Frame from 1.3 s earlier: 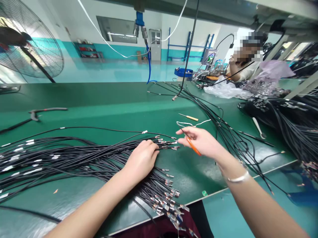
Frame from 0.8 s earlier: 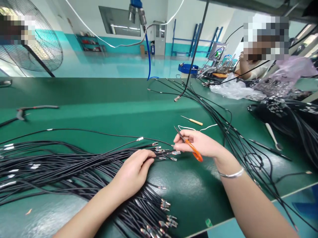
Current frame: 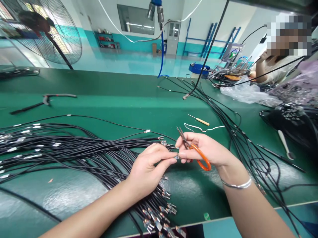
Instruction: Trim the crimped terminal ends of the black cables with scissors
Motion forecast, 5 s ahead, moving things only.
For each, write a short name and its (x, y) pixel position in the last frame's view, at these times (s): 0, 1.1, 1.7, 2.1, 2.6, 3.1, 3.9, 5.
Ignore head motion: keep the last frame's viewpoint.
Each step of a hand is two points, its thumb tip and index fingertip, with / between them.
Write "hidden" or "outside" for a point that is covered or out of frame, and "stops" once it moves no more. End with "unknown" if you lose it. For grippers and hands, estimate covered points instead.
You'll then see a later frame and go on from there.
orange-handled scissors: (193, 147) (191, 146) (193, 144) (210, 204) (204, 205) (203, 203) (207, 200) (202, 204)
black cable with crimped terminal: (176, 157) (174, 157) (175, 160) (174, 172) (174, 176) (174, 176) (172, 184) (173, 185)
left hand: (174, 160)/(179, 158) (169, 159)/(176, 160) (169, 160)/(178, 161) (170, 170)/(178, 175) (170, 173)/(177, 178) (169, 173)/(176, 178) (169, 181)/(171, 187) (170, 183)/(172, 189)
right hand: (178, 155)/(178, 148) (177, 157)/(176, 149) (184, 146)/(178, 148) (194, 199)/(191, 215) (184, 197)/(184, 214) (182, 197)/(183, 213) (187, 206)/(189, 196) (185, 205)/(192, 202)

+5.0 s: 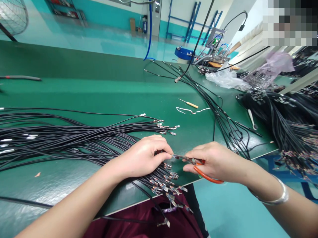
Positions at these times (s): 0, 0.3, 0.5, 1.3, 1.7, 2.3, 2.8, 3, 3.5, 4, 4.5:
orange-handled scissors: (198, 166) (198, 166) (198, 166) (198, 166) (198, 167) (197, 166) (197, 168) (200, 165) (189, 128) (188, 125) (191, 127)
black cable with crimped terminal: (174, 156) (174, 156) (174, 156) (174, 156) (174, 156) (175, 156) (175, 156) (175, 155) (169, 134) (169, 133) (171, 138)
left hand: (171, 155)/(173, 160) (171, 154)/(173, 160) (171, 155)/(173, 160) (171, 154)/(173, 159) (172, 154)/(174, 159) (171, 153)/(174, 158) (172, 154)/(175, 158) (171, 154)/(175, 157) (167, 137)/(171, 137) (169, 137)/(173, 133) (169, 141)/(176, 140)
right hand: (185, 169)/(189, 167) (186, 168)/(189, 166) (185, 169)/(191, 168) (184, 167)/(188, 169) (184, 166)/(195, 171) (184, 165)/(193, 170) (184, 165)/(196, 173) (187, 164)/(195, 169) (172, 133)/(174, 128) (174, 132)/(173, 124) (178, 133)/(176, 128)

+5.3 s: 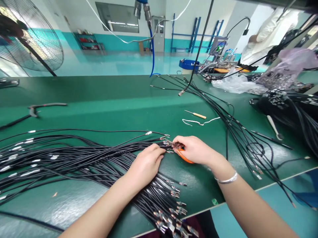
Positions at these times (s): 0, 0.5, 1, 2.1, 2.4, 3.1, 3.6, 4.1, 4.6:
orange-handled scissors: (179, 150) (179, 150) (183, 143) (183, 147) (185, 146) (186, 167) (183, 181) (194, 202) (194, 202)
black cable with crimped terminal: hidden (167, 146) (168, 148) (168, 151) (167, 151) (164, 172) (160, 184) (163, 189) (165, 190)
left hand: (163, 156)/(168, 154) (164, 152)/(167, 154) (166, 151)/(170, 149) (166, 152)/(170, 152) (164, 150)/(170, 146) (161, 173)/(166, 177) (159, 186)/(161, 185) (161, 188)/(161, 189) (165, 189)/(165, 189)
right hand: (177, 149)/(173, 148) (175, 149)/(173, 147) (169, 146)/(172, 142) (170, 153)/(170, 145) (170, 151)/(170, 144) (169, 176)/(169, 164) (165, 188)/(167, 176) (173, 201)/(177, 188) (180, 210)/(190, 202)

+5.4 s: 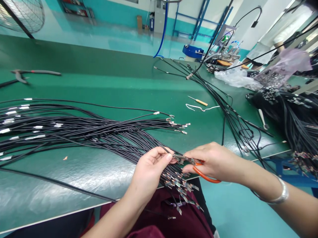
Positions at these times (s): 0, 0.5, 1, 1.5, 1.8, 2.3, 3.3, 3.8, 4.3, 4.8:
orange-handled scissors: (196, 166) (196, 165) (198, 172) (196, 170) (196, 170) (195, 171) (196, 138) (191, 115) (191, 116) (192, 118)
black cable with crimped terminal: (173, 155) (174, 155) (173, 153) (174, 153) (174, 153) (174, 153) (177, 136) (177, 115) (175, 118) (177, 123)
left hand: (174, 155)/(173, 156) (175, 155)/(173, 155) (173, 151)/(170, 154) (172, 152)/(169, 155) (172, 151)/(171, 155) (172, 151)/(171, 155) (176, 138)/(177, 139) (175, 120)/(178, 117) (172, 126)/(175, 122) (173, 127)/(178, 126)
right hand: (184, 170)/(193, 168) (184, 168)/(192, 167) (181, 173)/(183, 184) (179, 172)/(178, 181) (178, 172)/(178, 180) (179, 172)/(178, 181) (182, 136)/(184, 131) (178, 116)/(178, 112) (179, 118)/(179, 115) (180, 122)/(178, 117)

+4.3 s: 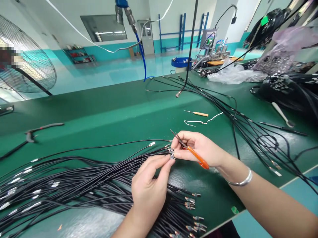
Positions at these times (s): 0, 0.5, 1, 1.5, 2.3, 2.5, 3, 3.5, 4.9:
orange-handled scissors: (189, 149) (191, 152) (194, 157) (206, 221) outside outside outside outside outside
black cable with crimped terminal: (171, 155) (174, 161) (175, 164) (178, 208) outside stops
left hand: (170, 164)/(173, 160) (172, 166)/(177, 163) (171, 171)/(176, 170) (180, 219)/(181, 210) outside outside outside outside outside
right hand: (174, 156)/(174, 150) (177, 160)/(175, 152) (178, 167)/(175, 157) (179, 215)/(183, 204) outside outside outside outside outside

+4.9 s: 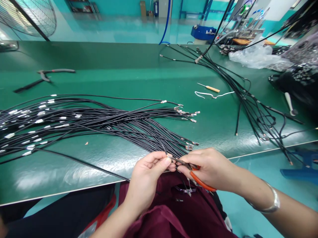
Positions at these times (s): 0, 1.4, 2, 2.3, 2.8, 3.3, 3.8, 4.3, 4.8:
orange-handled scissors: (193, 171) (203, 132) (203, 125) (203, 124) (205, 128) (207, 140) (205, 167) (197, 170) (196, 170)
black cable with crimped terminal: (170, 156) (182, 128) (182, 123) (179, 123) (181, 126) (181, 131) (175, 152) (174, 157) (173, 158)
left hand: (172, 159)/(171, 158) (178, 134)/(181, 132) (177, 128)/(184, 125) (174, 129)/(178, 125) (174, 131)/(178, 128) (181, 140)/(183, 137) (178, 155)/(179, 158) (176, 160)/(176, 163) (176, 161)/(176, 168)
right hand: (181, 168)/(179, 170) (184, 132)/(186, 127) (184, 122)/(186, 116) (183, 122)/(185, 116) (185, 126)/(188, 120) (186, 131)/(190, 126) (186, 167)/(185, 158) (184, 172)/(182, 166) (183, 171)/(179, 167)

